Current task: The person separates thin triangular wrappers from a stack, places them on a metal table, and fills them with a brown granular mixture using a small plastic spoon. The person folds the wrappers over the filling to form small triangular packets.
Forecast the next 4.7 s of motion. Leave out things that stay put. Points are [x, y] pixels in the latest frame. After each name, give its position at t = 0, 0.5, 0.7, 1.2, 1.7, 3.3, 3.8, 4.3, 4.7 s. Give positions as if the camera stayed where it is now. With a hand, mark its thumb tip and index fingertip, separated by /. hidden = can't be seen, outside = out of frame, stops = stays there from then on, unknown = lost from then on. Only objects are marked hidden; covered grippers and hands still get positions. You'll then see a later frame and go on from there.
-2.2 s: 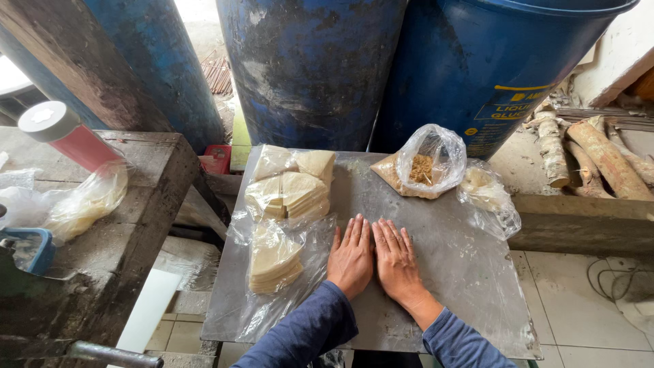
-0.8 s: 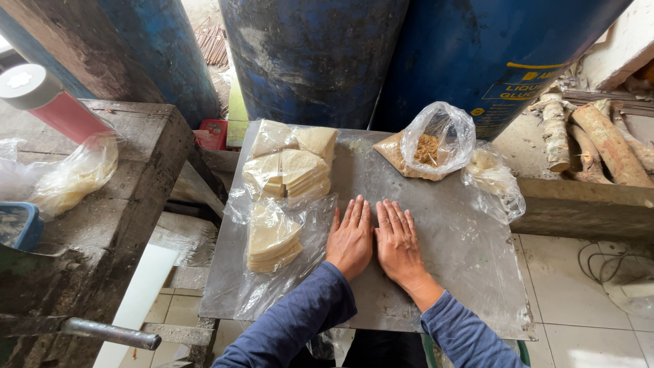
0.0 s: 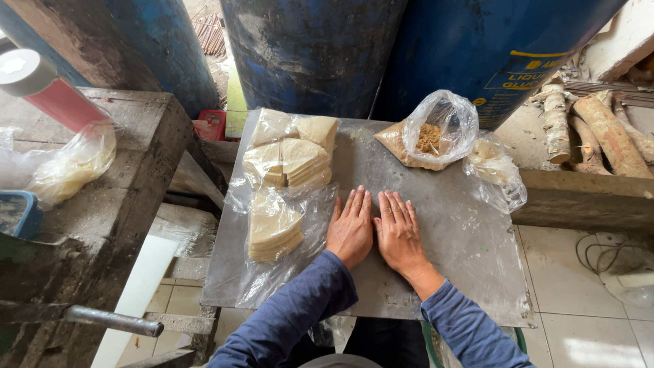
clear plastic bag of triangular wrappers: [275, 239] [275, 239] [285, 239] [275, 246] [270, 232] [270, 232] [271, 260] [272, 250] [263, 228]
left hand: [372, 220]/[365, 193] [370, 235]/[366, 212] [304, 245]/[302, 222] [282, 260]/[282, 240] [181, 316]/[176, 302] [272, 210]/[269, 206] [298, 351]/[298, 338] [290, 321]/[293, 330] [299, 316]/[276, 309]
right hand: [377, 220]/[383, 194] [390, 211]/[396, 188] [390, 231]/[393, 208] [319, 314]/[319, 282] [492, 307]/[493, 301] unknown

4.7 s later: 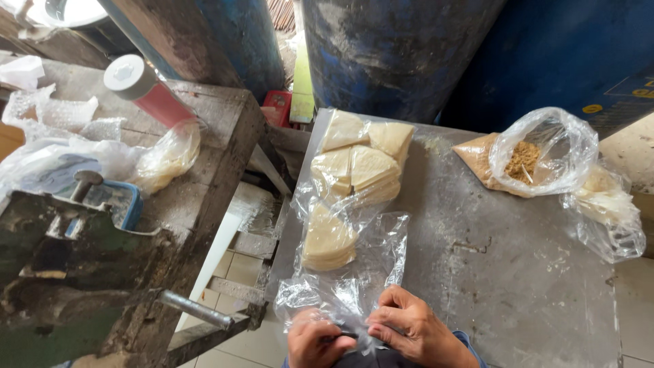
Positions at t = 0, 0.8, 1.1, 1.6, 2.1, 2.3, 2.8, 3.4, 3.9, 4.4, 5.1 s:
clear plastic bag of triangular wrappers: [335, 262] [333, 295] [333, 261] [330, 262] [327, 258] [324, 257] [323, 257] [327, 261] [320, 273] [313, 274] [307, 252]
small stack of triangular wrappers: hidden hidden hidden hidden hidden hidden [330, 239] [332, 255] [320, 325] outside [445, 238]
left hand: [358, 342]/[335, 330] [342, 284]/[341, 267] [344, 254]/[335, 232] [333, 260]/[329, 243] [323, 253]/[323, 234] [319, 246]/[318, 234] [330, 251]/[325, 240] [331, 273]/[332, 260] [310, 332]/[306, 323] outside [448, 225]/[451, 231]
right hand: [373, 334]/[372, 325] outside outside [374, 355]/[373, 345] [378, 298]/[377, 289] [375, 269]/[371, 258] [375, 251]/[374, 237] [369, 266]/[362, 244] [364, 302]/[351, 275] [322, 319]/[304, 293] [488, 204]/[454, 204]

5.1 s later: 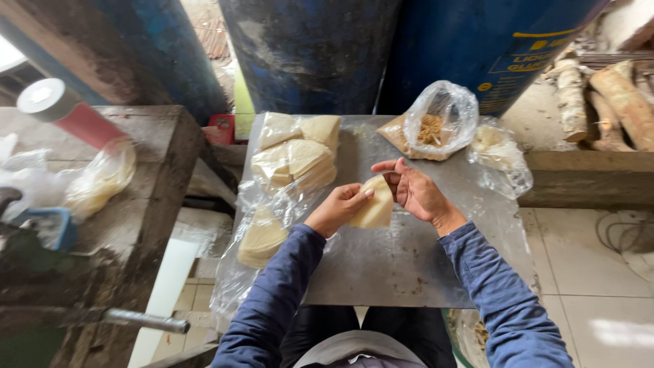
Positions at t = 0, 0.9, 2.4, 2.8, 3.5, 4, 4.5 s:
small stack of triangular wrappers: [373, 204] [357, 170] [358, 192] [354, 199] [356, 197] [357, 195] [358, 190]
thin triangular wrapper: hidden hidden [377, 174] [365, 151] [361, 154] stops
left hand: [372, 192]/[378, 199] [333, 169]/[363, 178] [353, 191]/[355, 185] [350, 197]/[347, 187] [351, 196]/[348, 187] [352, 195]/[351, 185] [349, 192]/[353, 181]
right hand: [396, 165]/[372, 171] [373, 183]/[373, 176] [386, 172]/[383, 169] [370, 159]/[366, 153] [366, 171]/[358, 163] [368, 182]/[365, 164] [365, 199]/[364, 185]

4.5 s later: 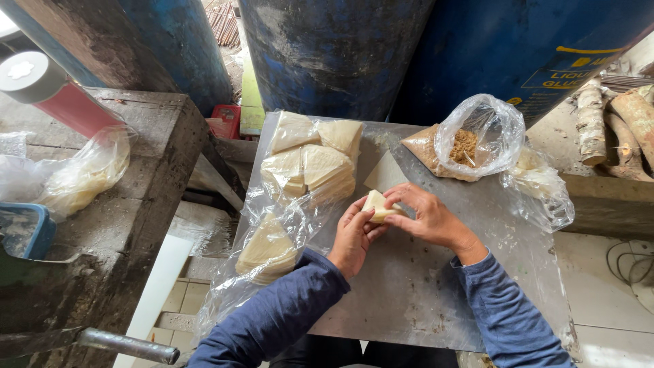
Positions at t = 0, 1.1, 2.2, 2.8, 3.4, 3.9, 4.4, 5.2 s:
small stack of triangular wrappers: [380, 208] [381, 211] [377, 215] [381, 209] [374, 228] [371, 236] [370, 237] [369, 232]
thin triangular wrapper: hidden [397, 193] [381, 171] [383, 178] [383, 178] [383, 178] [383, 178] hidden
thin triangular wrapper: hidden hidden hidden hidden hidden hidden [385, 223] [384, 179]
left hand: [369, 209]/[372, 196] [376, 211]/[374, 199] [372, 211]/[371, 202] [374, 218]/[373, 197] [370, 230]/[373, 213] [370, 239]/[371, 221] [368, 236]/[368, 220] [367, 232]/[366, 217]
right hand: [389, 219]/[388, 204] [406, 187]/[404, 184] [378, 197]/[374, 183] [396, 186]/[390, 175] [391, 234]/[385, 223] [391, 246]/[384, 240] [391, 234]/[384, 226] [393, 175]/[391, 170]

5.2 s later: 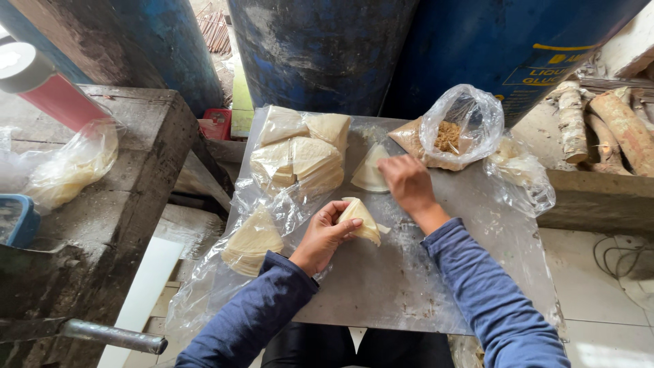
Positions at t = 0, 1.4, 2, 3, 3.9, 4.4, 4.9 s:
thin triangular wrapper: hidden hidden [377, 214] [374, 170] hidden hidden hidden
right hand: [382, 166]/[380, 161] [364, 224]/[362, 204] [378, 202]/[374, 197] [374, 198]/[374, 188] [380, 179]/[376, 171] [374, 198]/[368, 188] [374, 201]/[367, 191]

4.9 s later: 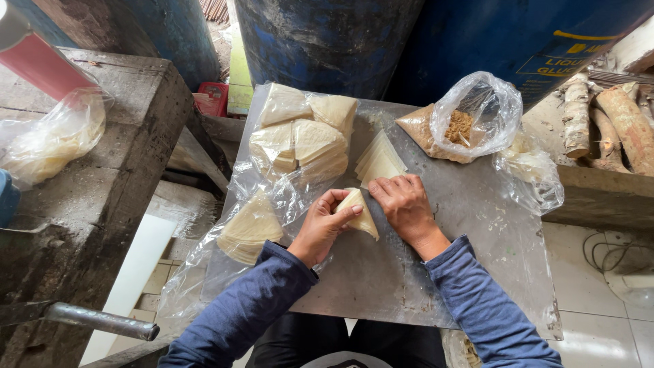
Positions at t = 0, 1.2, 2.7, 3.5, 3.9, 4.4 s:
right hand: [379, 193]/[372, 182] [368, 226]/[369, 205] [377, 196]/[373, 181] [400, 179]/[402, 174] [401, 178]/[404, 172] [398, 170]/[397, 165]

